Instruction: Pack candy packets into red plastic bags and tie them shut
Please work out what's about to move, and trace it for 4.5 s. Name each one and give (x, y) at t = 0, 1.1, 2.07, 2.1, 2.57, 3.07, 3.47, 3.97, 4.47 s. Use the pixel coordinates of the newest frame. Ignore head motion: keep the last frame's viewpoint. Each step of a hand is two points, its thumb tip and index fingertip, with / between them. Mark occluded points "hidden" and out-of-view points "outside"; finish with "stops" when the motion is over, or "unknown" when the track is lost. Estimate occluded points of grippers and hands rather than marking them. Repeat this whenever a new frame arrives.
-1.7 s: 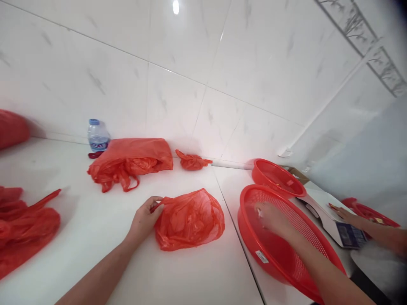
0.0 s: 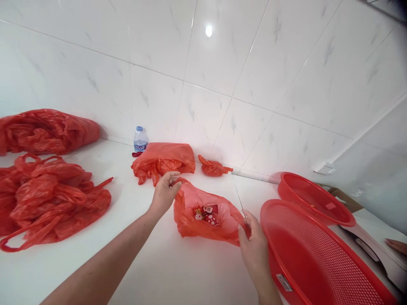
red plastic bag: (207, 216) (203, 217) (195, 206) (195, 206) (196, 202) (188, 188) (189, 195) (195, 197) (194, 202)
left hand: (183, 181)/(180, 175) (192, 210)/(194, 202) (179, 192)/(183, 189) (179, 190)/(184, 188) (187, 186)/(187, 185) (185, 177)/(191, 182) (195, 179)/(193, 181) (195, 180)/(197, 177) (196, 185)/(192, 183)
right hand: (242, 224)/(243, 211) (216, 221)/(218, 207) (213, 192)/(204, 196) (211, 192)/(204, 196) (209, 184)/(210, 194) (202, 179)/(193, 181) (192, 183)/(191, 181) (202, 181)/(206, 188) (193, 184)/(194, 189)

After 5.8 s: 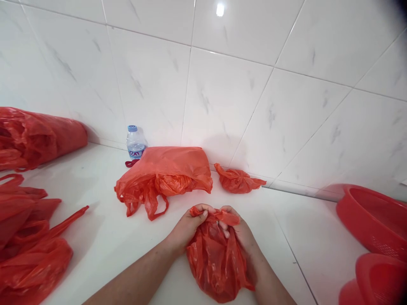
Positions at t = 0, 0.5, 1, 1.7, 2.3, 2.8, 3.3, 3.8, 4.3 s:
red plastic bag: (218, 257) (215, 253) (215, 259) (217, 255) (222, 254) (223, 230) (221, 230) (216, 246) (212, 240)
left hand: (210, 210)/(216, 210) (206, 207)/(209, 207) (211, 223)/(205, 219) (218, 230)/(217, 227) (217, 220)/(222, 225) (199, 204)/(209, 209) (203, 207)/(202, 196) (215, 228)/(218, 223) (209, 230)/(209, 227)
right hand: (223, 215)/(222, 214) (217, 218)/(217, 205) (218, 226)/(212, 214) (224, 219)/(223, 217) (233, 214)/(227, 210) (253, 209)/(251, 205) (242, 210)/(236, 207) (230, 210)/(227, 213) (225, 211)/(224, 213)

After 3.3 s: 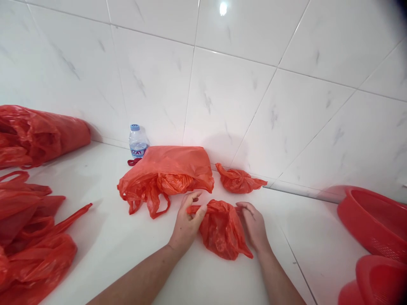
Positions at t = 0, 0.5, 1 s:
red plastic bag: (221, 229) (217, 245) (213, 239)
left hand: (204, 206)/(203, 195) (216, 227)/(219, 222) (210, 228)/(209, 226)
right hand: (242, 210)/(236, 206) (230, 209)/(228, 212) (225, 210)/(224, 213)

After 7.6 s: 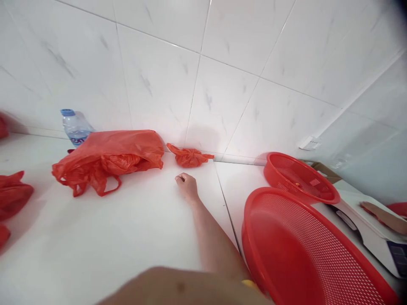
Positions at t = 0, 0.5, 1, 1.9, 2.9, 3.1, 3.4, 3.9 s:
right hand: (178, 178)/(176, 183) (178, 178)/(178, 183) (178, 178)/(178, 183) (175, 191)/(174, 196) (159, 219)/(161, 234) (153, 229)/(161, 244) outside outside/(159, 302)

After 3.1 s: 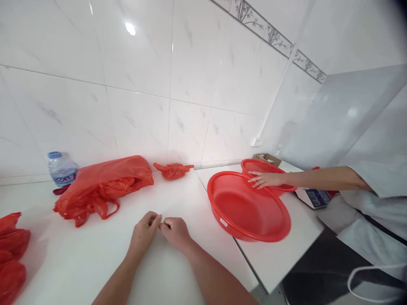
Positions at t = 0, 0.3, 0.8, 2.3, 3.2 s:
red plastic bag: hidden hidden hidden (136, 199) (159, 212)
left hand: (160, 217)/(158, 222) (140, 228)/(139, 226) (137, 227)/(128, 213) (120, 208)/(117, 199) (120, 219)/(121, 222)
right hand: (162, 227)/(170, 235) (171, 301)/outside (184, 304)/(178, 274) (143, 203)/(140, 201) (178, 206)/(179, 207)

